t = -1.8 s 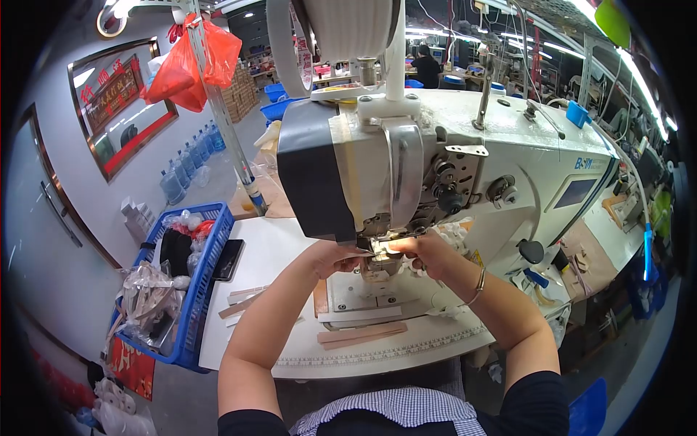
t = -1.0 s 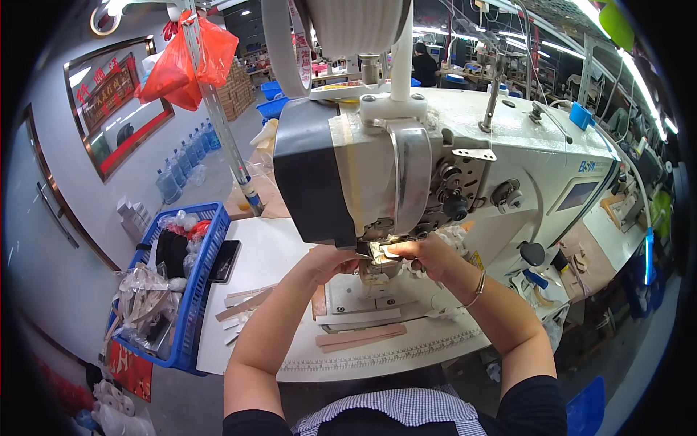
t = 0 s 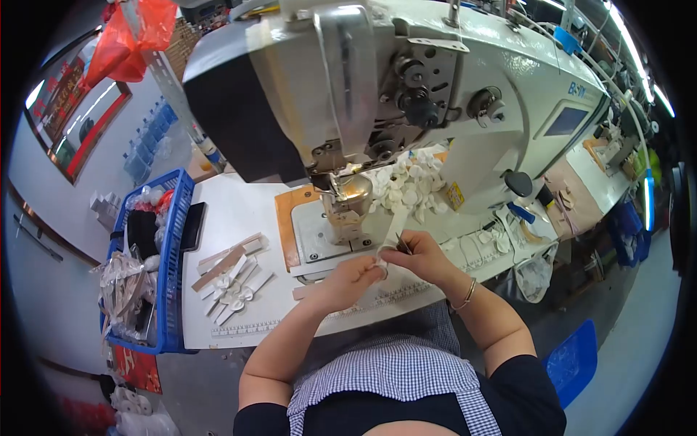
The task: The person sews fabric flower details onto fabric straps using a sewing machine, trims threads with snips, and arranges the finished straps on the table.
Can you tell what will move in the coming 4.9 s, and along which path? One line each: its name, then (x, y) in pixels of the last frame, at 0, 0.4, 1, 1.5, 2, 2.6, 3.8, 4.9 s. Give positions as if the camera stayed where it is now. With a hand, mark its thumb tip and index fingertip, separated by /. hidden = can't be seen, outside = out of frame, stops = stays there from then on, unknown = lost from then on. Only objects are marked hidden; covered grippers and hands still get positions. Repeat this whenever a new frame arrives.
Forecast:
thread snips: (404, 245) (392, 211) (382, 192) (382, 184) (379, 179) (397, 251) (339, 256) (358, 259)
white and beige fabric strap: (389, 242) (360, 217) (347, 194) (346, 183) (338, 185) (328, 187) (294, 257) (304, 264)
white fabric flower: (381, 262) (347, 227) (339, 200) (341, 185) (337, 187) (327, 187) hidden hidden
left hand: (382, 269)/(380, 272) (348, 230)/(345, 237) (332, 200)/(326, 207) (330, 196)/(326, 197) (327, 195)/(329, 193) (317, 198)/(314, 190) (309, 284)/(311, 277) (305, 289)/(305, 278)
right hand: (388, 253)/(384, 244) (362, 208)/(362, 208) (359, 188)/(362, 191) (357, 183)/(366, 171) (353, 180)/(357, 180) (389, 266)/(384, 249) (329, 262)/(330, 249) (337, 268)/(337, 262)

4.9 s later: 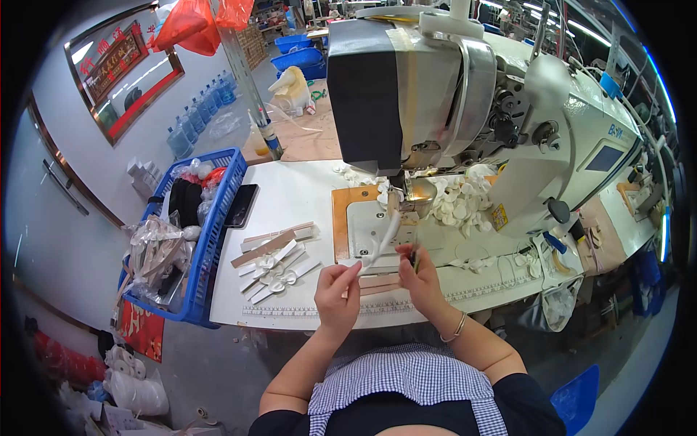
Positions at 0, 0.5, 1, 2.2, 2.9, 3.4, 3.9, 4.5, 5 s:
thread snips: (414, 257) (406, 264) (397, 265) (491, 262) (450, 256) (441, 263) (464, 266) (439, 276) (419, 275)
white and beige fabric strap: (378, 249) (385, 272) (370, 271) (278, 264) stops
white fabric flower: hidden (373, 279) (368, 265) (276, 262) stops
white and beige fabric strap: (384, 263) (384, 263) (384, 263) (384, 263) (384, 263) (384, 263) (391, 263) (393, 268) (386, 279)
white fabric flower: (474, 265) (474, 265) (474, 265) (470, 265) (419, 271) (410, 276) (435, 284) (411, 288) (381, 294)
left hand: (359, 278)/(362, 267) (370, 283)/(366, 277) (365, 274)/(366, 271) (362, 288)/(363, 270) (415, 268)/(417, 263) (402, 272)/(405, 267) (374, 269)/(371, 259) (379, 272)/(383, 272) (376, 281)/(381, 279)
right hand: (394, 263)/(394, 257) (381, 273)/(380, 270) (376, 274)/(381, 274) (488, 261)/(487, 251) (433, 266)/(434, 272) (422, 271)/(421, 274) (447, 278)/(448, 281) (417, 290)/(423, 280) (399, 292)/(405, 288)

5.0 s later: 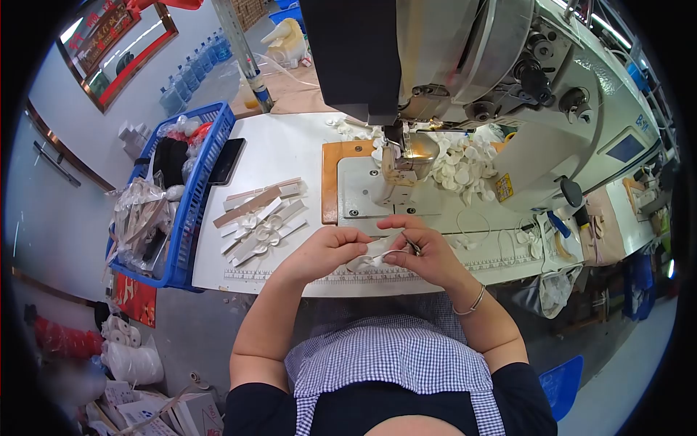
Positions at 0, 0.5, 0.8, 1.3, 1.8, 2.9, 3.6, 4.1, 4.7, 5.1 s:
thread snips: (413, 244) (407, 245) (405, 245) (399, 255) (436, 197) (448, 144) (450, 145) (451, 238) (453, 182) (447, 149)
white and beige fabric strap: (376, 246) (368, 253) (370, 255) (369, 257) (398, 198) (409, 149) (408, 150) (416, 192) (426, 175) (416, 144)
white fabric flower: (370, 262) (362, 262) (367, 260) (369, 262) (400, 204) (411, 149) (411, 150) (421, 196) (412, 185) (411, 144)
left hand: (364, 248)/(370, 245) (362, 249)/(370, 252) (362, 256)/(369, 256) (366, 272)/(371, 261) (388, 209)/(378, 208) (389, 149)/(389, 154) (391, 145)/(388, 153) (428, 215)/(434, 207) (405, 186)/(401, 191) (392, 142)/(391, 146)
right hand: (389, 262)/(397, 258) (383, 261)/(389, 258) (382, 258)/(388, 256) (387, 258)/(395, 253) (413, 206)/(421, 210) (427, 142)/(431, 140) (424, 144)/(429, 142) (439, 227)/(444, 227) (427, 174)/(426, 176) (425, 141)/(427, 141)

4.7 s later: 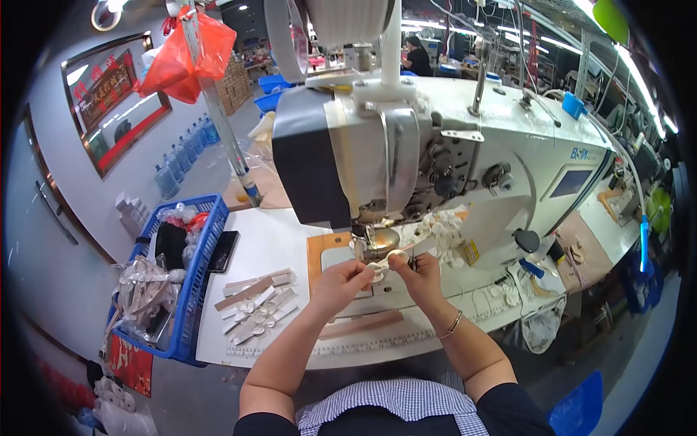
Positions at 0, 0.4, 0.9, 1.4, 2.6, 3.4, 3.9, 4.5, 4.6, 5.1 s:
thread snips: (413, 262) (407, 234) (406, 236) (439, 277) (363, 292) (448, 307) (438, 312) (394, 291) (399, 289) (407, 307)
white and beige fabric strap: (390, 259) (380, 234) (379, 236) (373, 239) (351, 279) (290, 306) stops
white fabric flower: (378, 270) (375, 236) (376, 238) (371, 240) (349, 302) (290, 304) stops
white fabric flower: (439, 308) (439, 308) (439, 308) (439, 308) (439, 308) (439, 308) (422, 305) (388, 297) (385, 304) (380, 311)
left hand: (372, 272)/(371, 276) (360, 236)/(359, 239) (357, 238)/(360, 240) (352, 251)/(351, 244) (343, 311)/(344, 307) (282, 322)/(275, 308) (389, 321)/(395, 316) (377, 320)/(376, 313) (377, 319)/(373, 308) (376, 315)/(375, 305)
right hand: (390, 259)/(390, 260) (387, 231)/(389, 230) (387, 231)/(387, 233) (427, 275)/(420, 281) (360, 297)/(366, 288) (435, 311)/(444, 301) (431, 312)/(436, 301) (391, 296)/(400, 286) (390, 293)/(397, 286) (396, 301)/(398, 306)

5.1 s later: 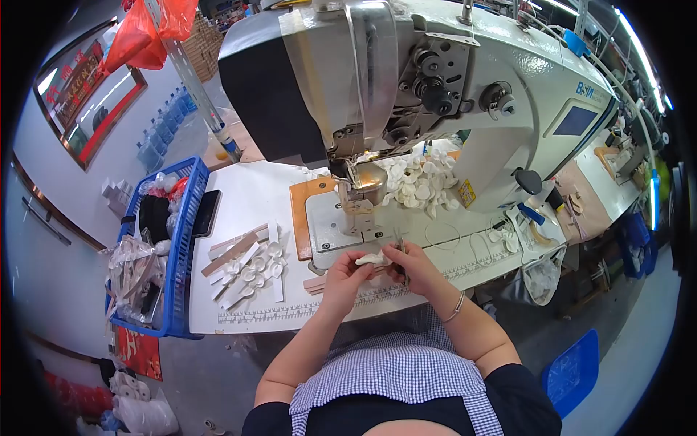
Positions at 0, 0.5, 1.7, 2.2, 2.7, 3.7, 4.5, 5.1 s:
thread snips: (401, 253) (395, 258) (393, 248) (400, 247) (413, 245) (385, 284) (378, 291) (377, 288)
white and beige fabric strap: (319, 282) (319, 282) (319, 282) (319, 282) (361, 267) (320, 296) (316, 288) (317, 289)
white fabric flower: (371, 259) (372, 262) (368, 254) (374, 260) (384, 251) (356, 305) (339, 302) (345, 296)
left hand: (367, 264)/(365, 253) (372, 269)/(370, 269) (358, 245)/(361, 246) (363, 257)/(367, 252) (345, 274)/(343, 269) (338, 295)/(345, 297) (337, 292)/(347, 295) (346, 302)/(350, 298)
right hand: (388, 247)/(391, 253) (380, 266)/(382, 268) (377, 252)/(380, 250) (385, 253)/(383, 256) (399, 249)/(398, 248) (383, 289)/(376, 282) (364, 297)/(372, 293) (364, 291)/(368, 281)

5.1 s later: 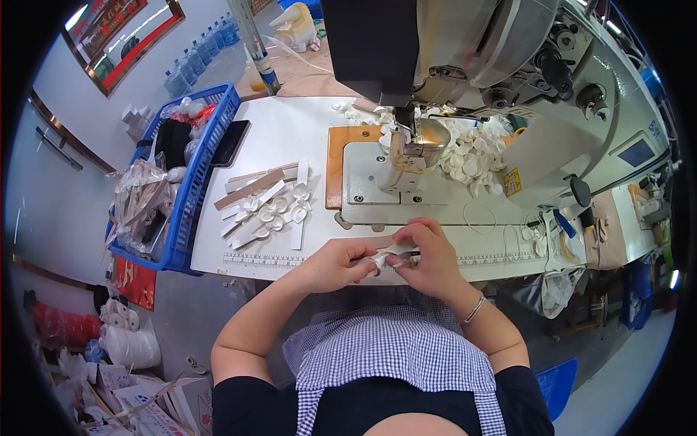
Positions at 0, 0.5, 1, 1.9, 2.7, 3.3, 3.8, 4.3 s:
thread snips: (412, 258) (426, 243) (462, 139) (460, 135) (456, 243) (465, 197) (452, 138) (456, 141)
white and beige fabric strap: (383, 254) (390, 244) (431, 137) (428, 128) (431, 182) (445, 192) (432, 129) (432, 128)
white fabric flower: (380, 261) (388, 248) (422, 144) (421, 136) (432, 196) (423, 200) (419, 133) (419, 134)
left hand: (374, 266)/(378, 262) (384, 257)/(380, 249) (411, 143)/(402, 149) (403, 129)/(398, 133) (438, 212)/(443, 201) (419, 213)/(412, 208) (403, 128)/(404, 138) (397, 131)/(402, 140)
right hand: (396, 258)/(404, 248) (403, 252)/(413, 242) (437, 146)/(446, 147) (435, 130)/(440, 132) (450, 220)/(453, 223) (439, 190)/(438, 192) (431, 133)/(436, 132) (435, 134)/(436, 127)

